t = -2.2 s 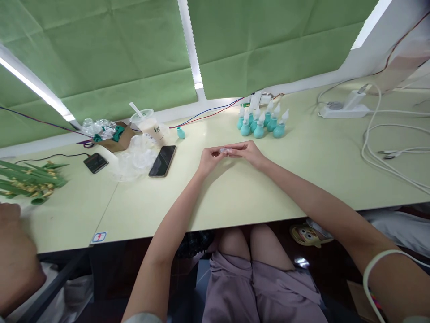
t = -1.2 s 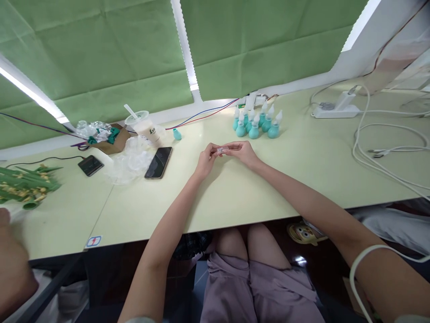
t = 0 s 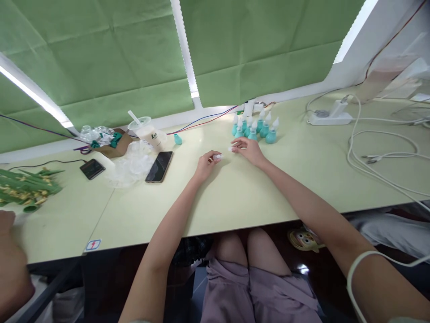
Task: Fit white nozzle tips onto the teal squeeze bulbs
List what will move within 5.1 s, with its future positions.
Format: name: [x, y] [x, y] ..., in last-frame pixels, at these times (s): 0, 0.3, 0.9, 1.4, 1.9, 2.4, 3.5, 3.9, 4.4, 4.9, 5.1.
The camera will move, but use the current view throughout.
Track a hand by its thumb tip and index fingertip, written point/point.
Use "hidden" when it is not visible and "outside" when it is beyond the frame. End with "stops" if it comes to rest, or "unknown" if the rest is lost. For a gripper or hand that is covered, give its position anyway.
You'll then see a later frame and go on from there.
teal squeeze bulb: [178, 140] [178, 140] [178, 140] [178, 140] [178, 140] [177, 138] [219, 160] [221, 163] [224, 164] [221, 157] [220, 159]
white nozzle tip: [230, 149] [224, 152] [226, 158] [226, 153] [230, 149] [228, 155] [230, 156] [230, 159] [231, 161] [228, 146] [214, 142]
white nozzle connector collar: [218, 156] [218, 155] [221, 158] [222, 154] [227, 149] [224, 154] [225, 157] [226, 160] [227, 163] [224, 152] [216, 150]
left hand: [221, 158]/[222, 156] [221, 157]/[221, 156] [224, 160]/[224, 158] [223, 156]/[224, 153] [209, 153]/[202, 141] [181, 139]/[177, 136] [224, 160]/[224, 152] [225, 163]/[226, 154] [226, 165]/[227, 154] [226, 155]/[217, 141] [217, 152]/[211, 141]
right hand: [231, 150]/[230, 146] [226, 153]/[224, 150] [225, 157]/[225, 157] [226, 154]/[225, 149] [228, 150]/[226, 148] [228, 148]/[229, 152] [227, 157]/[225, 156] [228, 161]/[225, 161] [228, 163]/[225, 163] [229, 153]/[224, 144] [223, 162]/[218, 147]

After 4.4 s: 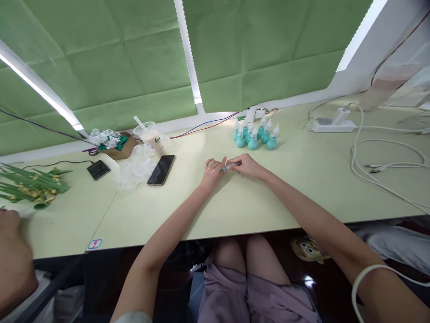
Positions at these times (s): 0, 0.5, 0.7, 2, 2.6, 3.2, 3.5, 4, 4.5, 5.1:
teal squeeze bulb: [223, 170] [220, 163] [219, 165] [240, 147] [241, 148] [242, 151] [242, 151] [242, 151] [240, 151] [209, 165]
white nozzle tip: [230, 166] [227, 152] [214, 148] [239, 136] [241, 137] [242, 138] [242, 138] [242, 138] [232, 148] [220, 160]
white nozzle connector collar: [227, 168] [224, 158] [215, 155] [239, 141] [241, 142] [242, 144] [242, 144] [242, 144] [230, 151] [216, 161]
left hand: [226, 170]/[227, 159] [225, 161]/[217, 147] [216, 157]/[211, 146] [188, 151]/[193, 152] [191, 152]/[196, 153] [188, 152]/[192, 153] [181, 155]/[187, 159] [186, 156]/[191, 159] [190, 156]/[195, 157] [216, 164]/[216, 159]
right hand: [227, 168]/[225, 168] [228, 159]/[224, 150] [222, 167]/[218, 152] [238, 151]/[240, 144] [240, 150]/[242, 145] [250, 141]/[256, 138] [316, 141]/[304, 139] [276, 131]/[275, 131] [237, 138]/[239, 136] [218, 154]/[225, 156]

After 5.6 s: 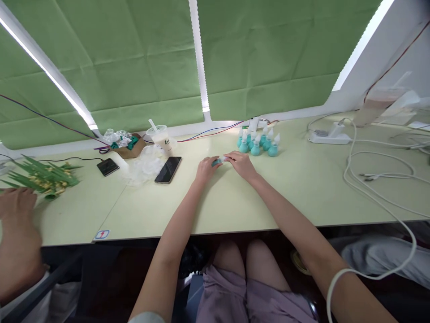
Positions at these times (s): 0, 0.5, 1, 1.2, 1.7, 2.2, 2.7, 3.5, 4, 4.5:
teal squeeze bulb: [216, 162] [194, 158] stops
white nozzle tip: [225, 159] [237, 154] [228, 158] [224, 157] [222, 158] [222, 158] [222, 159] [221, 158] [217, 157] [212, 160]
white nozzle connector collar: [220, 161] [190, 153] stops
left hand: [221, 164]/[220, 159] [193, 153]/[190, 151] [201, 152]/[189, 144] [223, 158]/[222, 154] [223, 157]/[225, 155] [223, 158]/[224, 155] [224, 159]/[224, 157] [222, 157]/[224, 156] [217, 158]/[221, 155] [210, 160]/[212, 160]
right hand: [225, 159]/[222, 158] [233, 152]/[228, 149] [225, 158]/[226, 157] [225, 157]/[227, 158] [225, 157]/[224, 156] [223, 156]/[220, 154] [223, 157]/[222, 155] [224, 156]/[225, 154] [227, 153]/[226, 152] [224, 149]/[221, 150]

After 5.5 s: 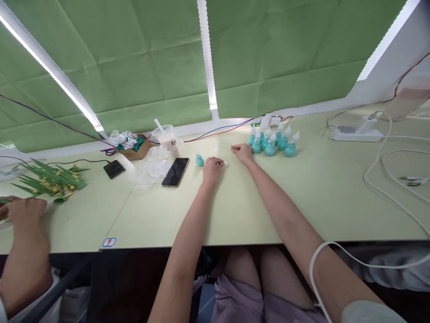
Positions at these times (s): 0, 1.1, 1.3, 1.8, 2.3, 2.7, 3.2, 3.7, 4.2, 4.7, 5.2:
teal squeeze bulb: [200, 161] [200, 161] [200, 161] [200, 161] [200, 161] [200, 161] [200, 161] [208, 156] [236, 170] [236, 171] [228, 167]
white nozzle tip: [224, 165] [225, 166] [225, 165] [225, 164] [222, 162] [224, 147] stops
white nozzle connector collar: [198, 156] [198, 156] [198, 156] [198, 156] [198, 156] [198, 156] [209, 157] [222, 158] [236, 159] [237, 159] [231, 155]
left hand: [222, 163]/[224, 163] [222, 166]/[224, 165] [222, 165]/[225, 165] [222, 165]/[225, 165] [221, 159]/[221, 159] [222, 146]/[223, 146] [223, 142]/[219, 132] [211, 157]/[209, 154] [237, 160]/[239, 164] [237, 160]/[239, 162] [228, 157]/[233, 159]
right hand: [233, 150]/[230, 147] [234, 150]/[230, 150] [231, 149]/[230, 149] [232, 148]/[230, 149] [239, 146]/[234, 145] [244, 156]/[239, 157] [242, 157]/[237, 159] [242, 157]/[237, 157] [241, 156]/[240, 149] [241, 156]/[239, 160] [248, 148]/[247, 151]

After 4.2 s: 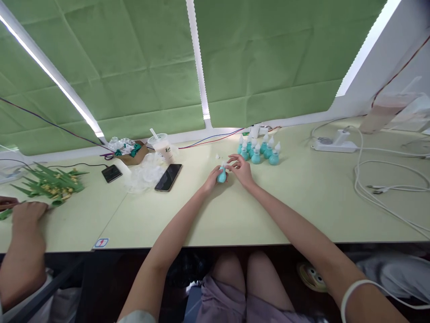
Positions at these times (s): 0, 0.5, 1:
right hand: [226, 164]/[227, 158] [228, 164]/[226, 167] [233, 157]/[233, 160]

